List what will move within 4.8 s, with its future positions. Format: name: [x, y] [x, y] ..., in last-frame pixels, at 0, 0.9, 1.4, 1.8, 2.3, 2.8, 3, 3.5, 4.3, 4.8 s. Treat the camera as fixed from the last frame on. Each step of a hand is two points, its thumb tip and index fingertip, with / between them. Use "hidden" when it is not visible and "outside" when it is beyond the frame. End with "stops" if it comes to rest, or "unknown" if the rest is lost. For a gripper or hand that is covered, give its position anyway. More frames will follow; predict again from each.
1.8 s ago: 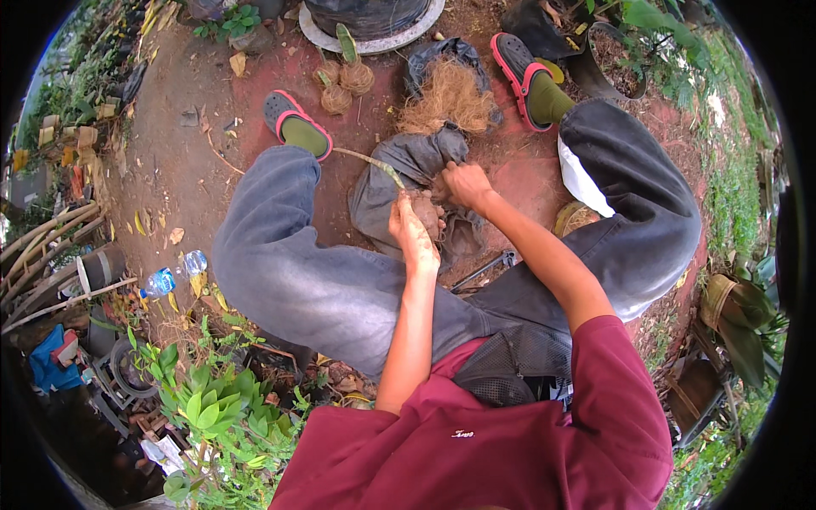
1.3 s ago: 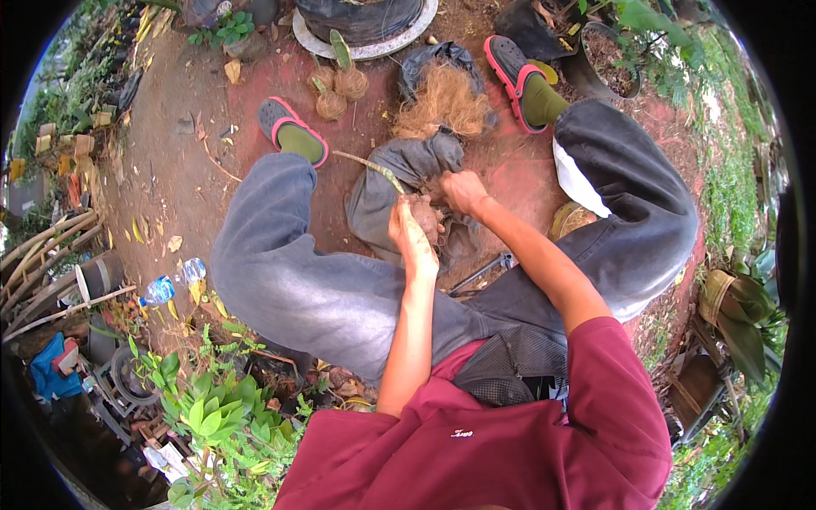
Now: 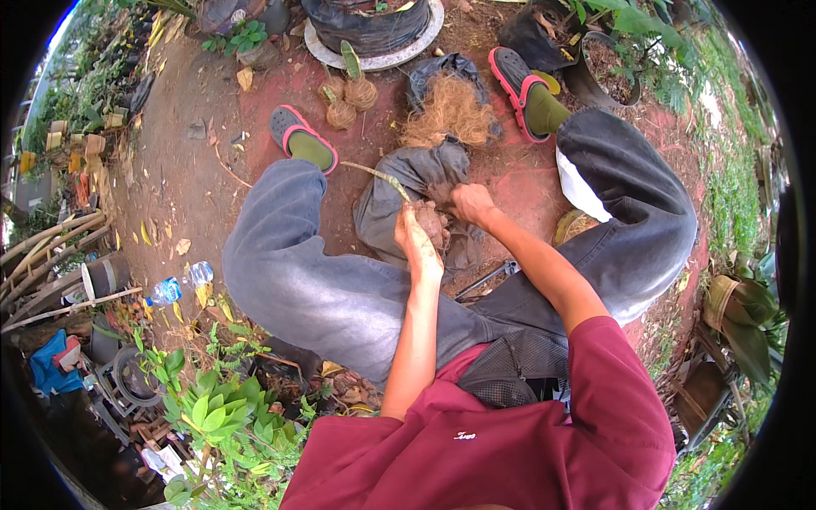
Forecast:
plant cutting with soil root ball: [427, 223] [430, 217] [429, 209] [434, 208] [431, 208] [432, 208] [433, 211] [433, 210] [441, 211] [448, 200]
left hand: [405, 206]/[421, 202] [409, 200]/[423, 197] [408, 196]/[424, 195] [412, 194]/[427, 194] [411, 196]/[424, 195] [409, 195]/[424, 193] [412, 197]/[425, 196] [414, 195]/[425, 194] [408, 182]/[445, 185] [423, 176]/[443, 179]
right hand: [453, 210]/[462, 204] [448, 209]/[459, 201] [441, 205]/[445, 198] [444, 208]/[453, 194] [448, 201]/[457, 196] [442, 174]/[452, 166] [453, 179]/[459, 170] [447, 181]/[456, 175] [465, 191]/[463, 185] [468, 178]/[470, 169]

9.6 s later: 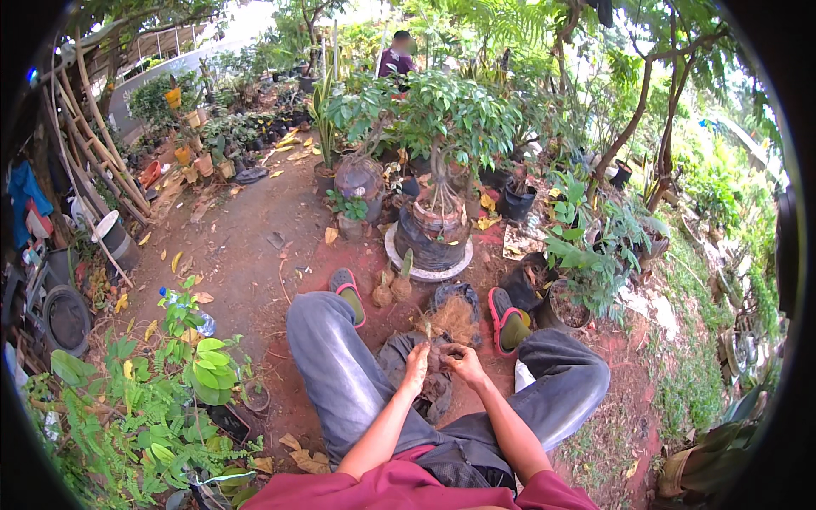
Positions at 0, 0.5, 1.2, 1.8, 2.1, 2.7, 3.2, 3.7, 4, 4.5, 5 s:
plant cutting with soil root ball: [435, 358] [429, 361] [437, 358] [465, 355] [465, 357] [462, 354] [472, 348] [465, 354] [465, 354] [429, 359] [423, 365]
right hand: [443, 359]/[441, 350] [450, 349]/[449, 338] [435, 366]/[436, 353] [469, 333]/[458, 340] [468, 337]/[462, 343] [466, 336]/[459, 339] [481, 329]/[470, 333] [469, 333]/[464, 338] [470, 336]/[465, 339] [443, 348]/[446, 341] [459, 337]/[450, 335]

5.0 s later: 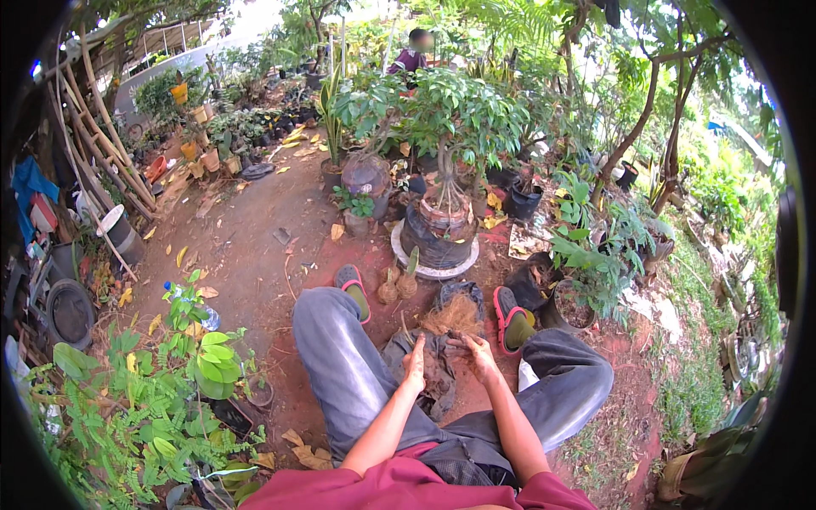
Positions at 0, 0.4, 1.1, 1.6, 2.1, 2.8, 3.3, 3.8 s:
left hand: [419, 335]/[427, 351] [423, 336]/[430, 354] [410, 339]/[424, 344] [400, 345]/[413, 352] [413, 352]/[427, 357] stops
right hand: [464, 335]/[455, 332] [461, 339]/[457, 340] [452, 353]/[452, 352] [425, 383]/[437, 369] [425, 381]/[428, 370] [426, 381]/[429, 379] [436, 382]/[435, 383] [434, 385]/[436, 386]

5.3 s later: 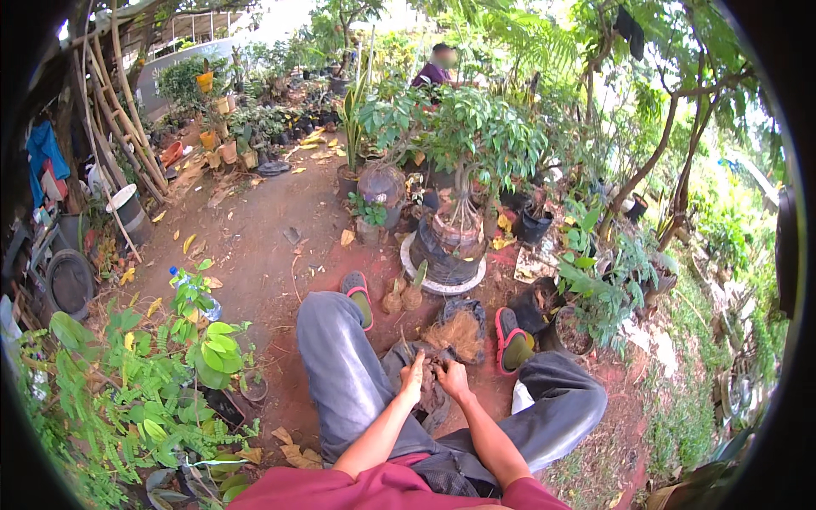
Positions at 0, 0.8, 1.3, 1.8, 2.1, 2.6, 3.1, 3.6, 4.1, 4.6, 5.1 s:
left hand: [422, 351]/[429, 365] [424, 352]/[427, 361] [423, 354]/[424, 361] [423, 355]/[425, 364] [421, 354]/[426, 362] [419, 353]/[423, 360] [433, 358]/[433, 361] stops

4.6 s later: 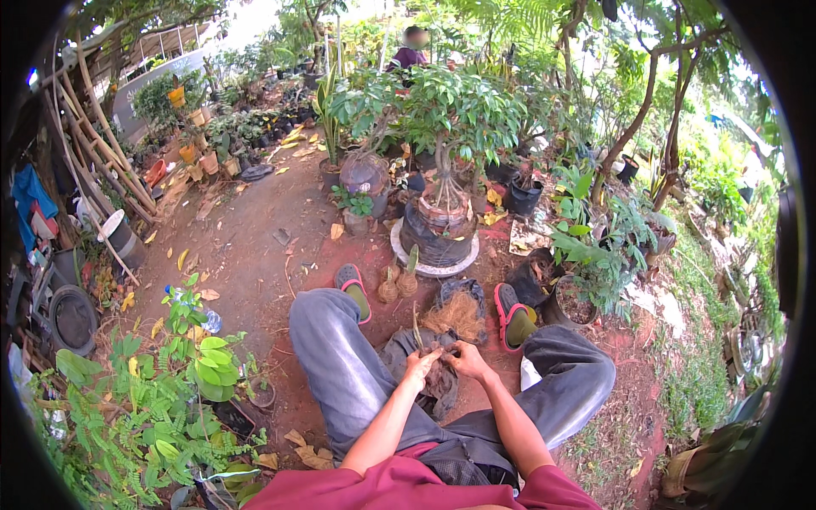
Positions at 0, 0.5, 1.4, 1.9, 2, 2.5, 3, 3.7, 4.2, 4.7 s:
right hand: [446, 357]/[446, 350] [446, 354]/[447, 348] [449, 349]/[451, 344] [448, 348]/[449, 339] [449, 349]/[450, 342] [447, 350]/[446, 347] [453, 341]/[451, 340] [448, 350]/[444, 345] stops

